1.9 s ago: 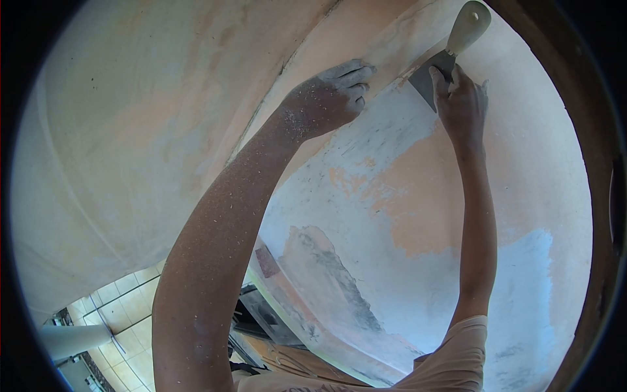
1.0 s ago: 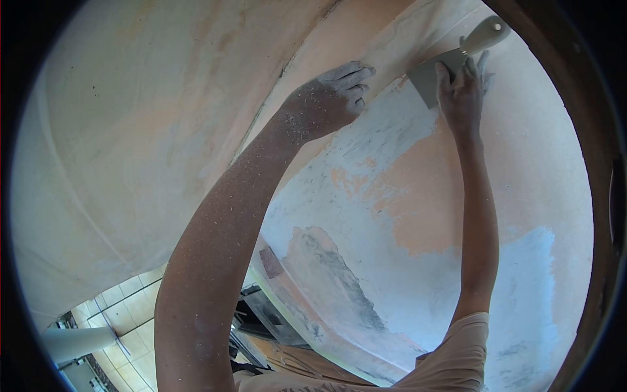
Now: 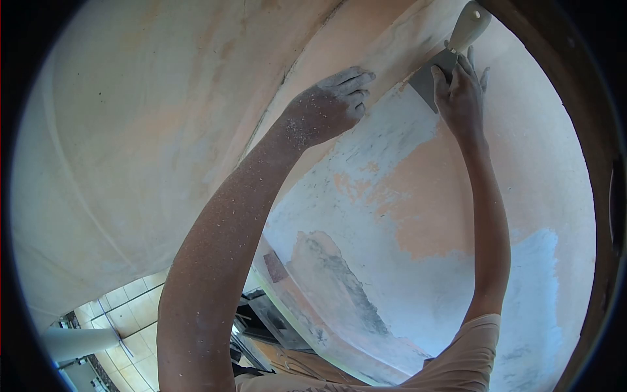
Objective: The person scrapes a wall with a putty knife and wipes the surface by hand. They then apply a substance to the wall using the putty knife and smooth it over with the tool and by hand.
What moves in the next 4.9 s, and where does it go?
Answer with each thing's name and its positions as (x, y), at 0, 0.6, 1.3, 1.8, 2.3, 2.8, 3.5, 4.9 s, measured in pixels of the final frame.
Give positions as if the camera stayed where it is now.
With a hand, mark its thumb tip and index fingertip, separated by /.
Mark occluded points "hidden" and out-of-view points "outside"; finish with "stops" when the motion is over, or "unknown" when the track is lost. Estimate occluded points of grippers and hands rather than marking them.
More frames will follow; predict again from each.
putty knife with cream handle: (450, 53) (457, 48) (466, 48) (476, 47) (475, 50) (491, 45) (468, 48) (445, 49)
right hand: (445, 62)/(450, 59) (441, 63)/(451, 54) (446, 61)/(459, 50) (466, 61)/(474, 55) (465, 59)/(471, 53) (461, 57)/(470, 52) (460, 57)/(470, 50) (438, 62)/(448, 51)

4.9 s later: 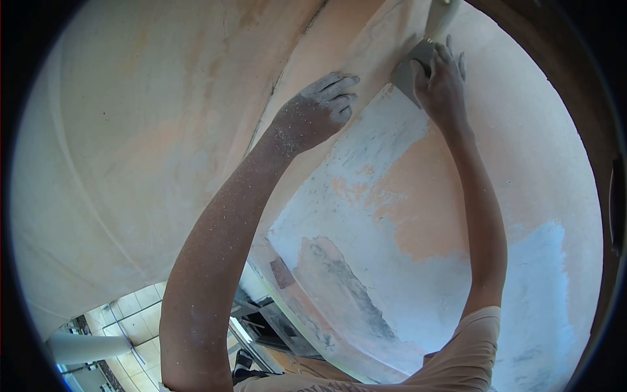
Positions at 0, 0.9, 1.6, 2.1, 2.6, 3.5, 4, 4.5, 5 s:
putty knife with cream handle: (428, 44) (464, 27) (453, 26) (440, 38) (463, 34) (444, 37) (454, 39) (425, 50) (452, 48)
right hand: (421, 58)/(432, 46) (440, 41)/(451, 40) (440, 41)/(448, 42) (434, 50)/(442, 39) (436, 46)/(447, 34) (437, 47)/(451, 35) (433, 52)/(446, 39) (417, 65)/(434, 47) (422, 62)/(438, 49)

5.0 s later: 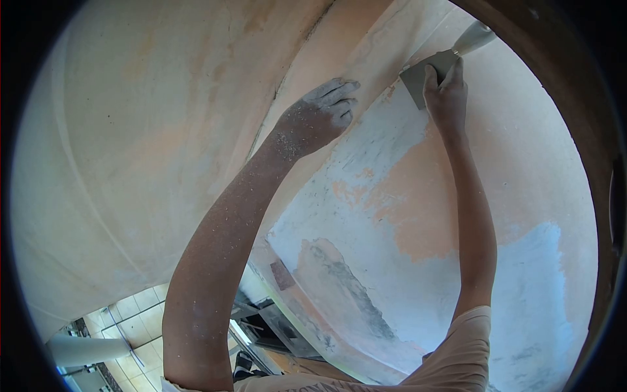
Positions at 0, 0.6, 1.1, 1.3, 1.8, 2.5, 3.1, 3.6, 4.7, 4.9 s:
putty knife with cream handle: (451, 54) (453, 49) (432, 54) (431, 55) (447, 54) (437, 56) (448, 59) (434, 60) (432, 59) (427, 64)
right hand: (421, 68)/(436, 55) (430, 60)/(450, 48) (415, 70)/(433, 55) (421, 68)/(440, 55) (429, 63)/(445, 53) (418, 70)/(437, 55) (419, 72)/(437, 61) stops

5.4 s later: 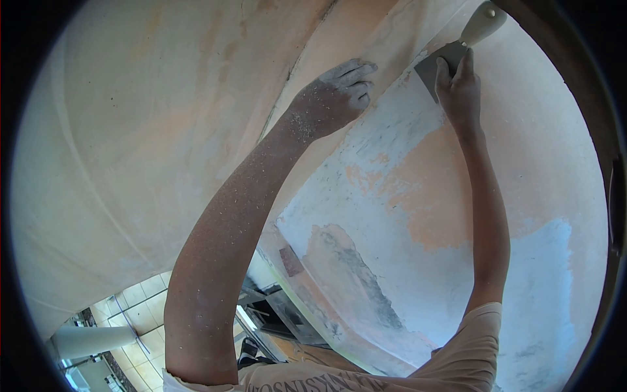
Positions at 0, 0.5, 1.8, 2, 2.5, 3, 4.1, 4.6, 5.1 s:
putty knife with cream handle: (460, 46) (448, 47) (439, 45) (438, 47) (455, 50) (455, 44) (435, 49) (447, 47) (428, 59)
right hand: (433, 62)/(448, 48) (433, 64)/(446, 49) (431, 62)/(443, 45) (432, 60)/(445, 43) (430, 64)/(445, 49) (434, 59)/(449, 45) (430, 62)/(445, 45) (420, 66)/(434, 47) (421, 75)/(435, 57)

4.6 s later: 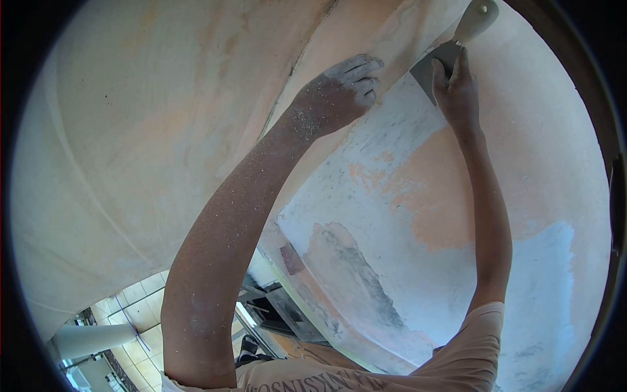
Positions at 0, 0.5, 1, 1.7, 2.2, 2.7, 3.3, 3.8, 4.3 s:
putty knife with cream handle: (456, 45) (435, 56) (457, 60) (352, 254) (324, 322) (390, 315) (489, 210) (483, 28) (478, 25)
left hand: (362, 94)/(365, 92) (363, 95)/(364, 92) (363, 95)/(364, 93) (366, 95)/(372, 90) (365, 97)/(379, 91) (354, 113)/(369, 99) (345, 123)/(348, 114) (341, 122)/(344, 116) (341, 124)/(343, 117)
right hand: (428, 64)/(442, 45) (428, 73)/(442, 55) (436, 73)/(449, 59) (338, 268)/(339, 256) (319, 330)/(320, 321) (376, 320)/(376, 316) (458, 210)/(470, 191) (468, 36)/(474, 31) (452, 35)/(461, 30)

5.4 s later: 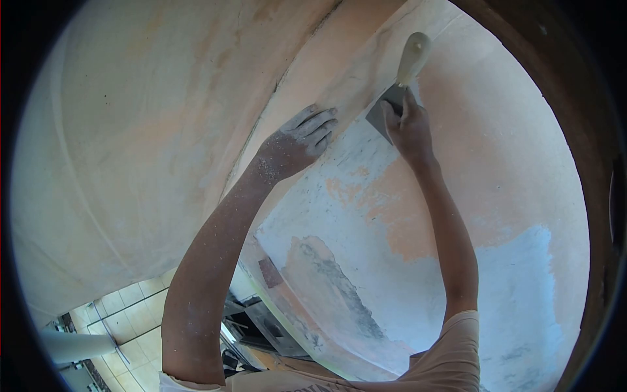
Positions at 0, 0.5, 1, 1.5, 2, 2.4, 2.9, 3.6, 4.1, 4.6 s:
putty knife with cream handle: (400, 86) (404, 97) (365, 139) (312, 325) (360, 359) (385, 354) (300, 362) (297, 367) (309, 370) (348, 322)
left hand: (319, 142)/(326, 132) (319, 140)/(323, 134) (317, 142)/(321, 134) (319, 143)/(322, 139) (316, 193)/(320, 163) (379, 322)/(375, 315) (305, 336)/(309, 335) (303, 365)/(302, 363) (318, 382)/(314, 380) (364, 351)/(355, 327)
right hand: (396, 97)/(407, 86) (379, 107)/(388, 101) (354, 155)/(358, 147) (308, 333)/(304, 325) (355, 358)/(361, 348) (379, 352)/(386, 343) outside/(382, 373) (341, 375)/(346, 352) (324, 373)/(323, 366) (362, 354)/(361, 345)

